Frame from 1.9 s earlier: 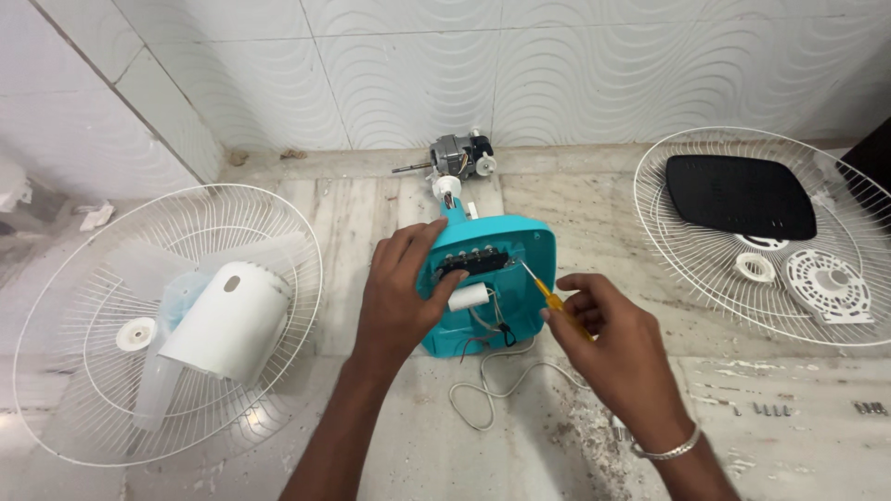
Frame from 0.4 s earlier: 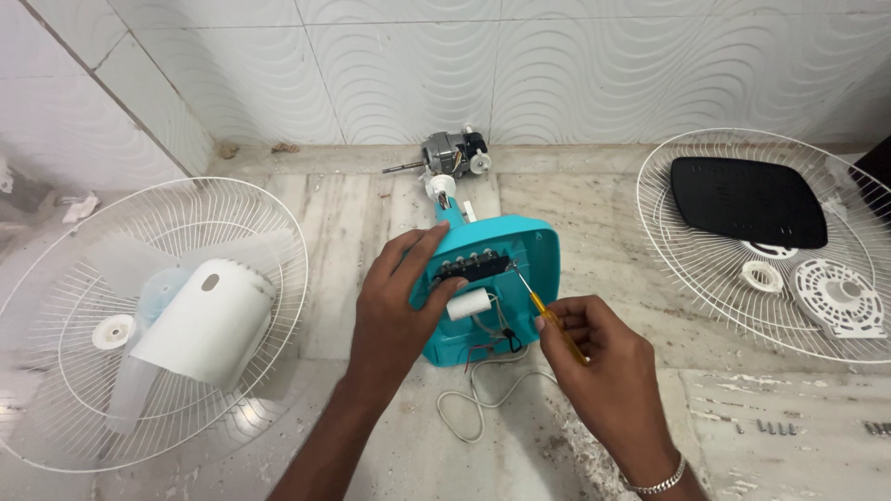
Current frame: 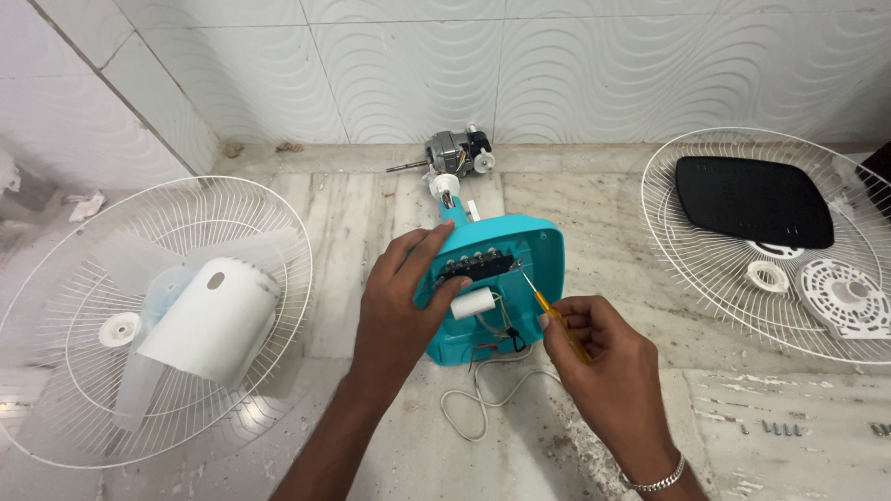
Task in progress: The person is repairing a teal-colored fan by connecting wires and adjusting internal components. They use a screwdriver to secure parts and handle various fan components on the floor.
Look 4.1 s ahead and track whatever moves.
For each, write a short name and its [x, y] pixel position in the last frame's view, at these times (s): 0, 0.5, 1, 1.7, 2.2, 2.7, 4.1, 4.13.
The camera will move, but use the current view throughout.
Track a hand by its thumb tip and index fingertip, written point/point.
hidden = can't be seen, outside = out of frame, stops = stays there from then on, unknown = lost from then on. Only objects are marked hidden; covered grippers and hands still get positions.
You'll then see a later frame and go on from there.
right hand: [545, 324]/[555, 317] [536, 318]/[555, 315] [538, 312]/[551, 323] [562, 308]/[548, 324] [540, 310]/[561, 315] [539, 309]/[554, 319] [540, 317]/[547, 320] [544, 316]/[547, 320]

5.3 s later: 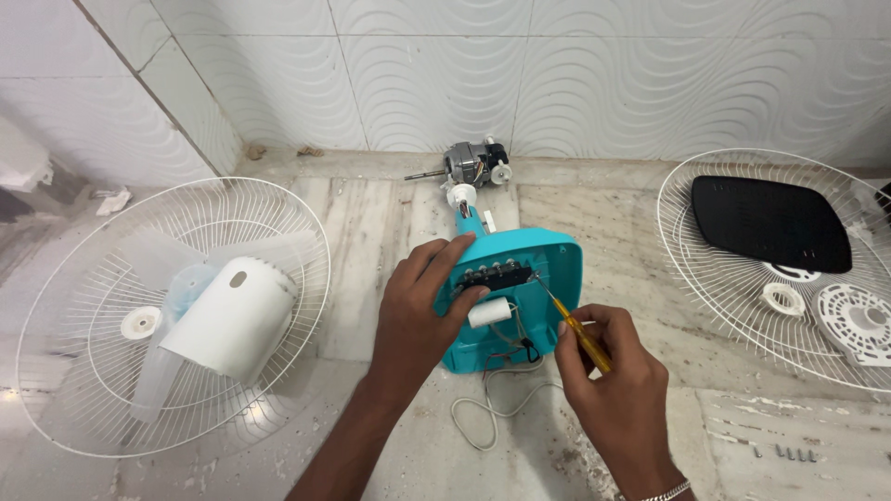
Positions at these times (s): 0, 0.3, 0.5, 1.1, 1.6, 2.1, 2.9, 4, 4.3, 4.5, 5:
teal fan body with motor: [510, 292] [508, 293] [507, 294] [509, 299] [510, 303] [509, 309] [499, 315] stops
left hand: [484, 292]/[469, 236] [484, 292]/[468, 236] [484, 292]/[468, 236] [487, 294]/[469, 237] [490, 299]/[471, 240] [487, 302]/[467, 238] [475, 306]/[457, 241] [471, 306]/[461, 261] [469, 305]/[461, 266] [467, 306]/[460, 266] [471, 302]/[455, 259]
right hand: [562, 330]/[579, 320] [557, 330]/[579, 319] [556, 333]/[578, 327] [563, 334]/[577, 319] [552, 334]/[565, 327] [567, 337]/[581, 326] [566, 353]/[572, 340] [565, 345]/[576, 324] [564, 349]/[571, 322] [560, 358]/[577, 325] [558, 368]/[571, 340]

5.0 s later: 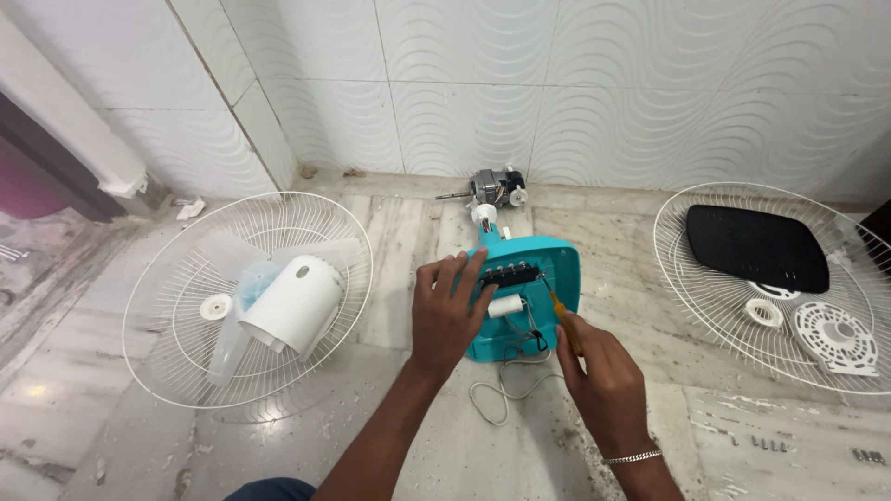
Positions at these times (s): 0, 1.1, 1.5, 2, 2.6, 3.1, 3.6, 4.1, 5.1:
yellow-handled screwdriver: [560, 309] [569, 314] [565, 312] [566, 311] [575, 310] [575, 311] [567, 307] [565, 309] [584, 309]
right hand: [559, 336]/[568, 314] [567, 338]/[581, 310] [564, 338]/[574, 311] [571, 318]/[559, 332] [575, 330]/[589, 308] [573, 327]/[584, 305] [565, 326]/[573, 304] [574, 319]/[557, 324] [588, 317]/[588, 303]

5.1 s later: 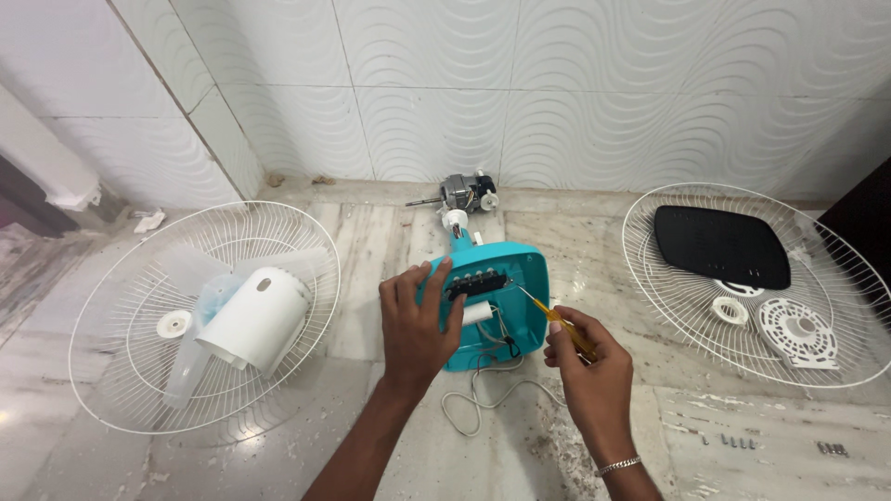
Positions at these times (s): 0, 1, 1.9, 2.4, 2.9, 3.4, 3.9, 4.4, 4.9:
yellow-handled screwdriver: [551, 316] [543, 314] [528, 316] [546, 312] [539, 315] [531, 309] [529, 310] [548, 312] [540, 312]
right hand: [554, 325]/[555, 310] [544, 327]/[549, 304] [536, 317]/[513, 328] [542, 321]/[552, 300] [536, 331]/[542, 304] [529, 326]/[537, 307] [539, 314]/[520, 321] [545, 324]/[553, 302] [536, 323]/[543, 300]

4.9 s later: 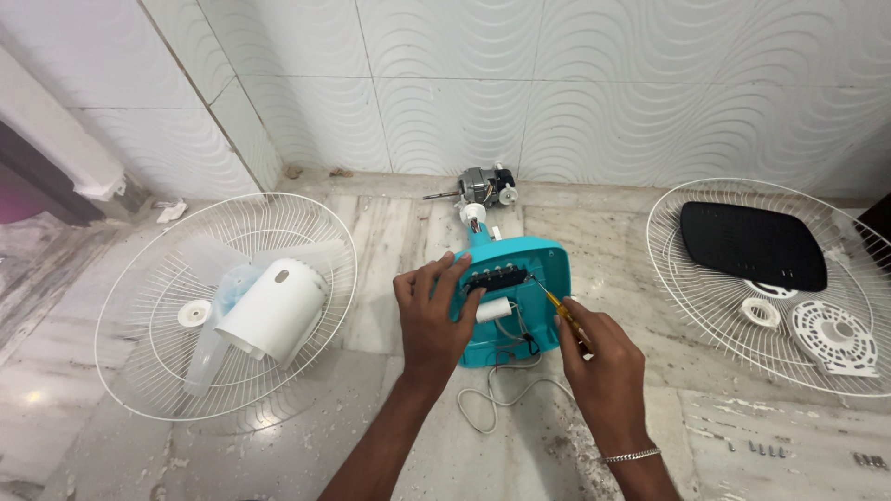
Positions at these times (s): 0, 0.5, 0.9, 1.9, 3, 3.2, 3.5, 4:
right hand: [558, 322]/[565, 298] [558, 326]/[562, 301] [550, 327]/[555, 301] [572, 314]/[580, 290] [550, 319]/[556, 299] [549, 312]/[544, 308] [559, 310]/[547, 313] [569, 317]/[574, 289]

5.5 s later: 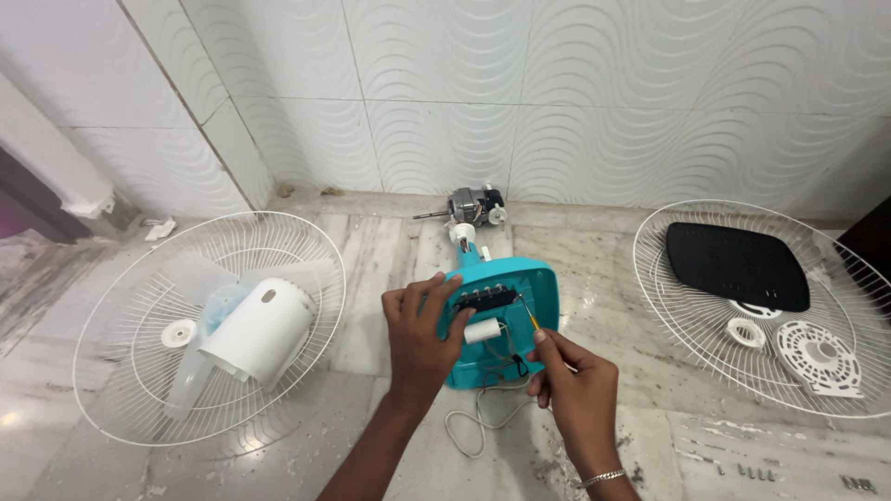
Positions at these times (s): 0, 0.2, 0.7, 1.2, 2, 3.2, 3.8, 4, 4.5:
right hand: [540, 338]/[533, 333] [559, 332]/[544, 334] [553, 340]/[560, 329] [549, 341]/[556, 328] [539, 333]/[531, 328] [544, 341]/[553, 321] [531, 337]/[532, 328] [533, 329]/[531, 328] [551, 332]/[540, 346]

